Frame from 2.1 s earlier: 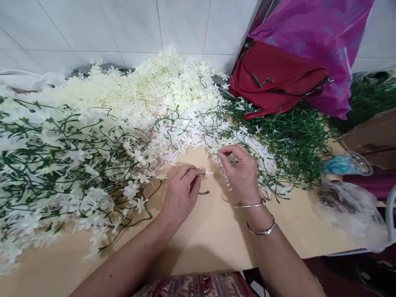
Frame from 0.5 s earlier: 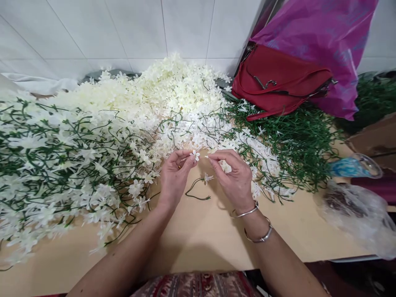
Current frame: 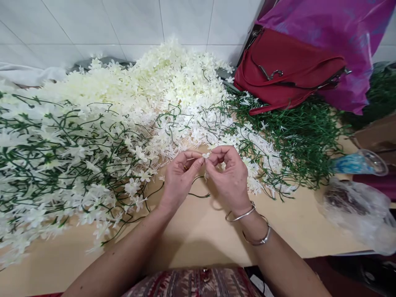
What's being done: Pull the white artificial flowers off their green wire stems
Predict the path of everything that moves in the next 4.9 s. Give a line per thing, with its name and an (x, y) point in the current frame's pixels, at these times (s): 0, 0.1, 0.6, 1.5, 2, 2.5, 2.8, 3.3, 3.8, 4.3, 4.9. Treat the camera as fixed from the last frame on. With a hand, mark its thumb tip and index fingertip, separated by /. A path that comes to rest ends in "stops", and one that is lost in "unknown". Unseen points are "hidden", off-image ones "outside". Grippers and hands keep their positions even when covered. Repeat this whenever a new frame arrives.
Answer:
right hand: (207, 159)/(212, 153) (208, 159)/(214, 151) (209, 157)/(211, 144) (207, 158)/(210, 157) (206, 158)/(209, 157) (205, 157)/(215, 155) (207, 158)/(215, 154) (205, 157)/(208, 150) (208, 157)/(209, 157) (210, 159)/(203, 160) (214, 158)/(207, 159)

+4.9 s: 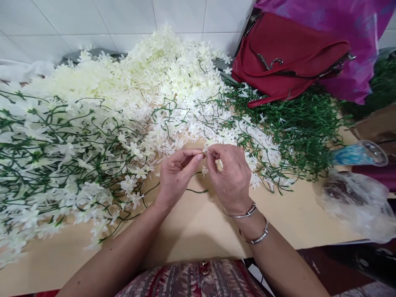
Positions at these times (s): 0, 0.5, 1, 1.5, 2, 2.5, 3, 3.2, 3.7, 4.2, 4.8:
green wire stem with white blossom: (194, 181) (194, 181) (194, 181) (194, 181) (202, 190) (206, 181) (197, 175) stops
small white artificial flower: (205, 153) (203, 151) (206, 154) (206, 153) (230, 140) (218, 147) (207, 159) (206, 157) (201, 158) stops
left hand: (204, 156)/(204, 153) (201, 156)/(203, 154) (201, 159)/(206, 156) (200, 159)/(203, 157) (209, 194)/(205, 185) (206, 174)/(206, 177) (200, 158)/(197, 161) (201, 159)/(198, 162) (199, 160)/(198, 161) stops
right hand: (211, 152)/(204, 154) (208, 152)/(207, 152) (206, 154)/(204, 151) (207, 153)/(207, 155) (228, 139)/(233, 139) (218, 144)/(220, 145) (206, 157)/(210, 156) (205, 156)/(210, 156) (199, 156)/(205, 158) (199, 156)/(204, 156) (203, 154)/(204, 150)

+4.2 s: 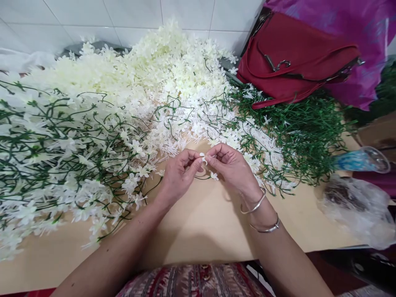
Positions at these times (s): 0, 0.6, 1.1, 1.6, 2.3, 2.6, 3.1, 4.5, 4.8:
green wire stem with white blossom: (203, 175) (201, 173) (201, 172) (158, 195) hidden hidden hidden hidden hidden
left hand: (203, 160)/(201, 161) (201, 158)/(200, 159) (202, 159)/(202, 162) (168, 172)/(168, 175) (193, 131)/(197, 128) (190, 124)/(194, 125) (204, 156)/(201, 152) (210, 149)/(208, 145) (210, 149)/(209, 145)
right hand: (203, 156)/(207, 157) (207, 155)/(207, 151) (203, 157)/(207, 157) (219, 150)/(219, 152) (218, 152)/(214, 154) (217, 152)/(211, 156) (219, 148)/(222, 146) (217, 149)/(214, 151) (214, 150)/(212, 152)

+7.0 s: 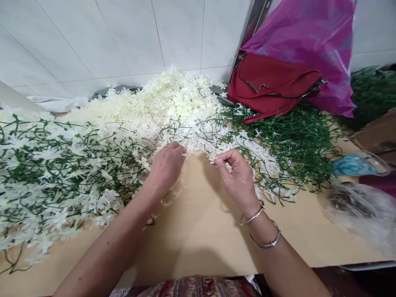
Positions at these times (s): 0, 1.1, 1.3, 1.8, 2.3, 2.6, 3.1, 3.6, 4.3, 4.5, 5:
small white artificial flower: (213, 158) (208, 162) (208, 163) (214, 162) (207, 174) (206, 178) (210, 168) (201, 175) (198, 178) stops
green wire stem with white blossom: hidden hidden (193, 161) (193, 170) (190, 179) (195, 179) (190, 188) (190, 189) (189, 194) stops
left hand: (183, 155)/(185, 154) (192, 141)/(194, 141) (191, 142)/(197, 138) (196, 160)/(196, 155) (189, 165)/(191, 165) (198, 170)/(196, 166) (191, 169)/(194, 174) (194, 174)/(196, 183) stops
right hand: (216, 159)/(218, 162) (213, 162)/(212, 165) (212, 163)/(211, 165) (212, 162)/(216, 164) (203, 176)/(207, 175) (203, 179)/(205, 179) (208, 169)/(208, 170) (199, 174)/(203, 175) (195, 178)/(200, 179) stops

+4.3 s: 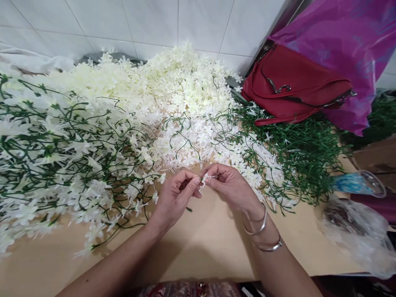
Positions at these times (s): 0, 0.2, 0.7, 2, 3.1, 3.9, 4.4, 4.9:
small white artificial flower: (205, 179) (204, 179) (203, 180) (203, 176) (204, 181) (198, 177) (196, 173) (197, 173)
green wire stem with white blossom: (192, 196) (191, 197) (190, 197) (196, 195) (196, 211) stops
left hand: (202, 178)/(200, 186) (202, 178)/(200, 187) (201, 177)/(200, 187) (197, 176)/(197, 184) (201, 181)/(202, 175) (197, 175)/(195, 175) (195, 170)/(193, 173) (196, 170)/(196, 173)
right hand: (204, 180)/(207, 180) (204, 180)/(208, 180) (203, 180)/(208, 181) (201, 175)/(203, 174) (206, 177)/(208, 180) (213, 160)/(206, 158) (225, 159)/(221, 156) (203, 172)/(199, 174)

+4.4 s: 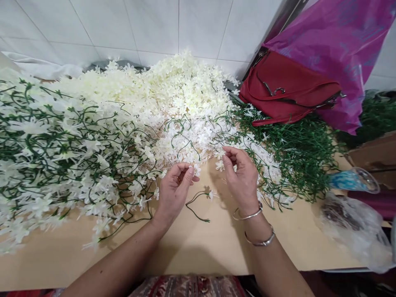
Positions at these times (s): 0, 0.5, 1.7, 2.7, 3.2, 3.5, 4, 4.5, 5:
small white artificial flower: (196, 170) (198, 170) (207, 173) (201, 168) (208, 166) (223, 161) (220, 165) (208, 174) (200, 174)
green wire stem with white blossom: (196, 203) (196, 203) (196, 203) (196, 203) (196, 203) (204, 210) (202, 200) (198, 194) (196, 193)
left hand: (195, 168)/(194, 170) (196, 167)/(196, 171) (205, 178)/(204, 166) (197, 171)/(198, 171) (203, 179)/(202, 175) (205, 223)/(206, 220) (204, 187)/(203, 188) (198, 179)/(198, 182) (197, 177)/(195, 181)
right hand: (224, 157)/(220, 154) (203, 170)/(199, 171) (209, 175)/(203, 170) (201, 172)/(202, 168) (210, 165)/(212, 167) (222, 160)/(227, 162) (217, 168)/(225, 168) (206, 175)/(211, 174) (199, 174)/(206, 175)

